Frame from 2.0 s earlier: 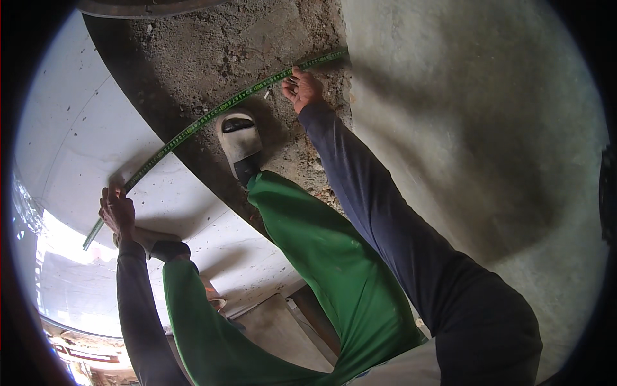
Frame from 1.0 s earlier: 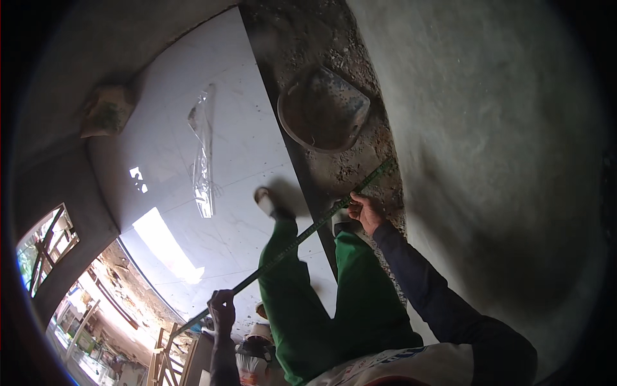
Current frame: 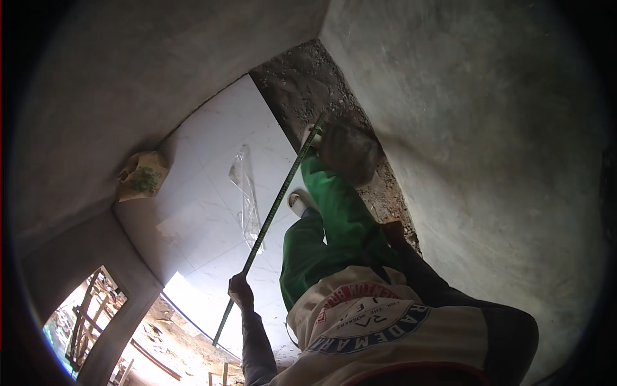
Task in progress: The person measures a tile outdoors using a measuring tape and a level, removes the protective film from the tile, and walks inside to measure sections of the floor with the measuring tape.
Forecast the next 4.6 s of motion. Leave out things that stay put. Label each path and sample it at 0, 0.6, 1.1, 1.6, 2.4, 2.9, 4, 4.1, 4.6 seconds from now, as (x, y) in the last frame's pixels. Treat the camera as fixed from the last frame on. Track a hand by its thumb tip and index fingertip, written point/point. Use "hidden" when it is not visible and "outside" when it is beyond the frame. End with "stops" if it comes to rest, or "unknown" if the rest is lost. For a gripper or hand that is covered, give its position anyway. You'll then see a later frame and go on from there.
green measuring tape: (269, 220) (255, 160) (270, 99) (265, 100) (257, 85) (255, 87) (255, 88) (255, 88) (251, 91)
left hand: (242, 275)/(244, 274) (219, 206)/(220, 206) (227, 135)/(228, 134) (227, 125)/(227, 126) (234, 98)/(230, 100) (235, 97)/(231, 98) (235, 97)/(232, 98) (235, 96)/(231, 98) (234, 101)/(230, 100)
right hand: (380, 228)/(385, 231) (375, 148)/(375, 150) (305, 72)/(305, 81) (299, 78)/(301, 81) (303, 61)/(303, 63) stops

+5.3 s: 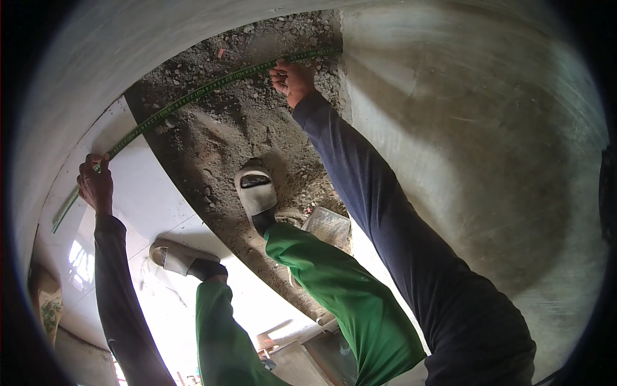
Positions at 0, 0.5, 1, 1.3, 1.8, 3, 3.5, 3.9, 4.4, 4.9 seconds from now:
green measuring tape: (161, 114) (153, 119) (152, 120) (153, 119) (154, 120) (227, 268) (272, 339) (269, 327) stops
left hand: (105, 156)/(97, 158) (108, 153)/(101, 156) (108, 155)/(100, 157) (109, 154)/(101, 155) (108, 154)/(101, 156) (198, 304)/(196, 309) (262, 357)/(259, 355) (261, 358)/(260, 355) (258, 354)/(256, 352) (259, 352)/(258, 350)
right hand: (280, 62)/(278, 62) (287, 60)/(284, 61) (286, 63)/(285, 61) (287, 62)/(286, 60) (288, 63)/(287, 62) (310, 175)/(309, 175) (338, 323)/(336, 317) (324, 315)/(324, 305) (332, 303)/(332, 297) (333, 304)/(333, 297)

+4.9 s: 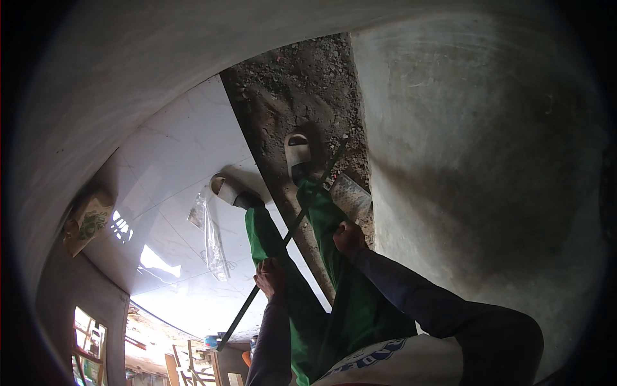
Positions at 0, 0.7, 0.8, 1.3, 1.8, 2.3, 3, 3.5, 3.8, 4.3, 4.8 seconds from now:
green measuring tape: (285, 240) (285, 240) (285, 240) (284, 243) (285, 238) (287, 233) (261, 215) (258, 190) (261, 167) (257, 162) (257, 159)
left hand: (274, 261)/(274, 264) (275, 259)/(274, 263) (275, 259)/(274, 263) (277, 260)/(275, 262) (275, 258)/(273, 262) (278, 255)/(275, 259) (229, 252)/(227, 253) (221, 216)/(220, 216) (226, 184)/(223, 184) (225, 177)/(225, 176) (230, 171)/(226, 169)
right hand: (340, 228)/(341, 225) (340, 226)/(341, 223) (340, 226)/(341, 223) (341, 226)/(341, 224) (341, 225)/(343, 222) (348, 220)/(348, 216) (323, 180)/(319, 185) (308, 156)/(309, 158) (317, 142)/(318, 143) (318, 136)/(319, 136) (325, 134)/(325, 133)

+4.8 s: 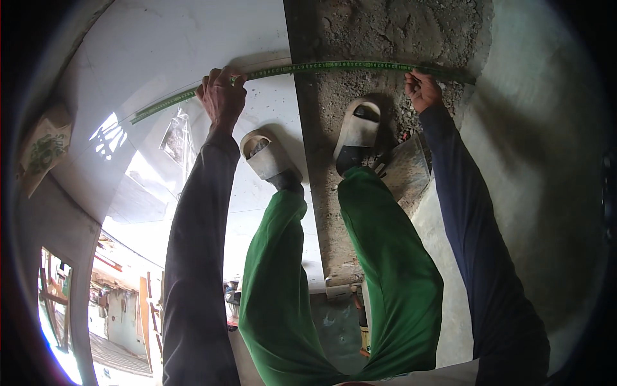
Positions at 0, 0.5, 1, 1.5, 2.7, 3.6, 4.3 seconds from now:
green measuring tape: (297, 68) (299, 68) (321, 59) (306, 68) stops

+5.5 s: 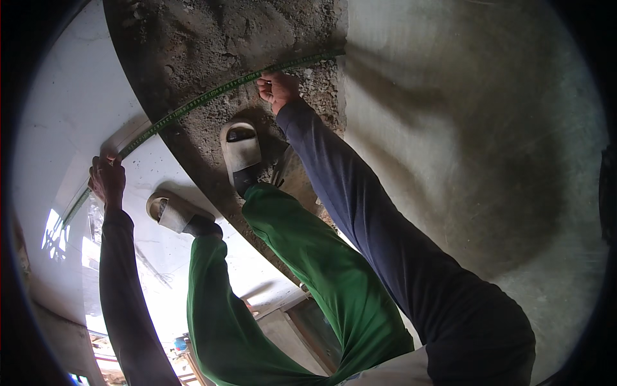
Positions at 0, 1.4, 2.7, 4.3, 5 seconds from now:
green measuring tape: (165, 122) (176, 143) (250, 338) (355, 345) (336, 357)
left hand: (117, 157)/(110, 156) (124, 223)/(125, 223) (255, 381)/(255, 382) (354, 345)/(353, 344) (339, 330)/(338, 326)
right hand: (264, 71)/(265, 74) (299, 155)/(301, 158) (322, 331)/(320, 331) (357, 350)/(354, 347) (335, 359)/(334, 358)

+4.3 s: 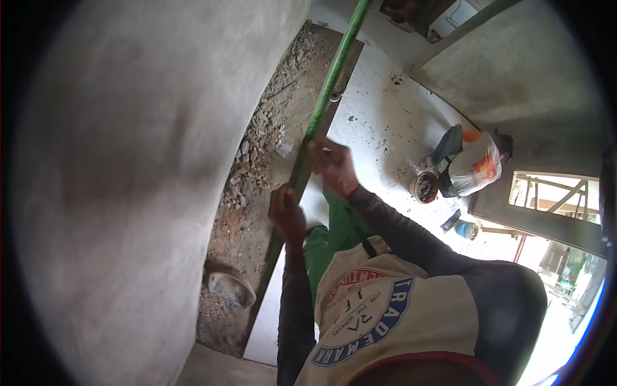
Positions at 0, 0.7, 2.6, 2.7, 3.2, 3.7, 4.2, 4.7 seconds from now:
green measuring tape: (316, 121) (445, 34) (359, 74) (347, 67) stops
left hand: (287, 195)/(288, 190) (320, 125)/(316, 128) (308, 55)/(304, 57) (302, 46)/(299, 48) (301, 50)/(301, 53) (301, 52)/(301, 55) (303, 52)/(304, 53) (306, 50)/(306, 51)
right hand: (308, 154)/(308, 149) (452, 42)/(450, 41) (365, 78)/(364, 77) (357, 71)/(356, 71) (360, 68)/(363, 71) (361, 68)/(364, 71) stops

